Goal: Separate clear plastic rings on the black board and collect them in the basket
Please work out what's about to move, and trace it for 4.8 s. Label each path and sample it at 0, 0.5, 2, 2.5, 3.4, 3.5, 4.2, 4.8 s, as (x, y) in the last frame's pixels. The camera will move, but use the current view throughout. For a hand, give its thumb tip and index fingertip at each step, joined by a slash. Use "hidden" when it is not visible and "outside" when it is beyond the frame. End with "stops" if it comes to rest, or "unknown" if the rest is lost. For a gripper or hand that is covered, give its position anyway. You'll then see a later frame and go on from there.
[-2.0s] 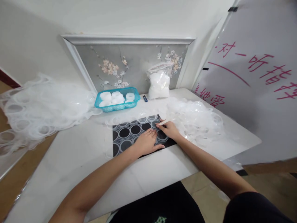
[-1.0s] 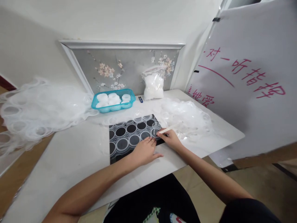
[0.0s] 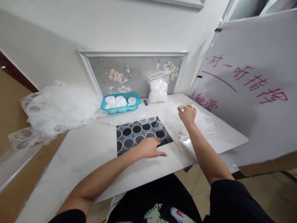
white pen-shaped craft knife: (183, 108) (186, 107) (194, 109) (156, 129) (145, 139) (145, 138) (151, 110) (152, 136)
left hand: (167, 154)/(161, 143) (163, 122)/(160, 121) (177, 133)/(172, 128) (145, 173)/(144, 162) (146, 171)/(134, 154) (146, 171)/(134, 153) (144, 164)/(131, 161) (146, 166)/(141, 150)
right hand: (178, 110)/(177, 110) (179, 105)/(176, 107) (178, 107)/(178, 107) (144, 132)/(143, 129) (134, 147)/(133, 147) (134, 147)/(133, 147) (137, 118)/(134, 121) (141, 142)/(141, 144)

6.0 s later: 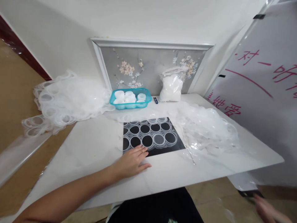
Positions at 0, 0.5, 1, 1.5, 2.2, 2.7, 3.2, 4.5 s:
white pen-shaped craft knife: hidden hidden (203, 159) (230, 164) (173, 133) (169, 133) (169, 132) (173, 128)
left hand: (150, 163)/(149, 153) (148, 155)/(147, 153) (147, 163)/(149, 158) (149, 159)/(150, 156) (160, 158)/(158, 151) (162, 162)/(162, 154) (162, 159)/(161, 151) (161, 162)/(162, 150)

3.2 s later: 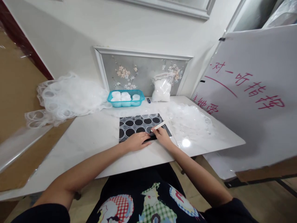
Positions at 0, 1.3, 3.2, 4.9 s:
white pen-shaped craft knife: (159, 126) (162, 123) (158, 135) (154, 137)
right hand: (153, 129)/(151, 131) (156, 122)/(154, 122) unknown

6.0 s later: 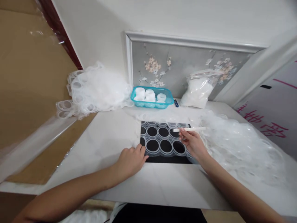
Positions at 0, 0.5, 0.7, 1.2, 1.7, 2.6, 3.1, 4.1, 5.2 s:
white pen-shaped craft knife: (189, 129) (151, 126) (153, 127) (154, 128) (156, 128) (180, 108) (172, 132) (192, 114) (181, 134)
left hand: (145, 156)/(140, 153) (150, 158)/(143, 143) (150, 157)/(143, 141) (150, 156)/(144, 141) (150, 155)/(144, 140) (149, 150)/(143, 141) (155, 159)/(152, 144) (154, 161)/(153, 143) (167, 154)/(163, 141)
right hand: (180, 129)/(179, 131) (144, 128)/(145, 126) (145, 128)/(146, 128) (146, 128)/(147, 128) (145, 131)/(146, 132) (163, 107)/(161, 108) (157, 133)/(155, 136) (178, 112)/(175, 113) (168, 134)/(167, 137)

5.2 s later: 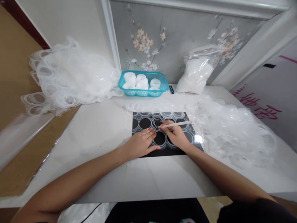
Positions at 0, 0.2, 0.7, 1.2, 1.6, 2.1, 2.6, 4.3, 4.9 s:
white pen-shaped craft knife: (175, 125) (175, 124) (191, 106) (185, 121) (183, 122) (176, 132) (232, 114) (194, 113) hidden
left hand: (160, 149)/(156, 134) (160, 149)/(157, 135) (158, 151)/(156, 135) (175, 148)/(169, 129) (175, 146)/(170, 130) (172, 147)/(169, 130) (171, 142)/(168, 130) (159, 108)/(159, 111) unknown
right hand: (162, 127)/(160, 129) (162, 126)/(159, 129) (176, 116)/(170, 115) (176, 122)/(174, 125) (174, 123)/(172, 125) (170, 130)/(165, 130) (213, 108)/(211, 111) (180, 116)/(178, 118) unknown

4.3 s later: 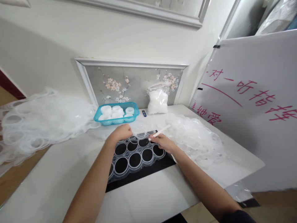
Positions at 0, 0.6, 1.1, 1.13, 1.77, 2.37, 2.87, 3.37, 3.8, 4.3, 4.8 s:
white pen-shaped craft knife: (160, 132) (178, 123) (173, 117) (173, 117) (169, 122) (155, 118) (176, 116) (166, 135) (167, 135) (167, 135) (159, 149)
thin clear plastic ring: (138, 129) (140, 129) (136, 131) (136, 132) (128, 131) (125, 122) (149, 135) hidden hidden hidden hidden
left hand: (132, 134)/(132, 136) (127, 116)/(134, 118) (122, 118)/(130, 117) (122, 118)/(130, 117) (112, 117)/(120, 118) (124, 111)/(123, 120) (151, 134)/(147, 139) (168, 165)/(156, 150) (168, 165)/(157, 150) (168, 166)/(157, 150) (164, 173)/(158, 151)
right hand: (149, 137)/(149, 139) (180, 110)/(179, 114) (173, 107)/(172, 115) (172, 107)/(171, 115) (168, 114)/(168, 121) (151, 119)/(149, 125) (160, 118)/(157, 118) (156, 138)/(157, 144) (156, 139)/(158, 145) (156, 140)/(159, 147) (157, 149)/(153, 148)

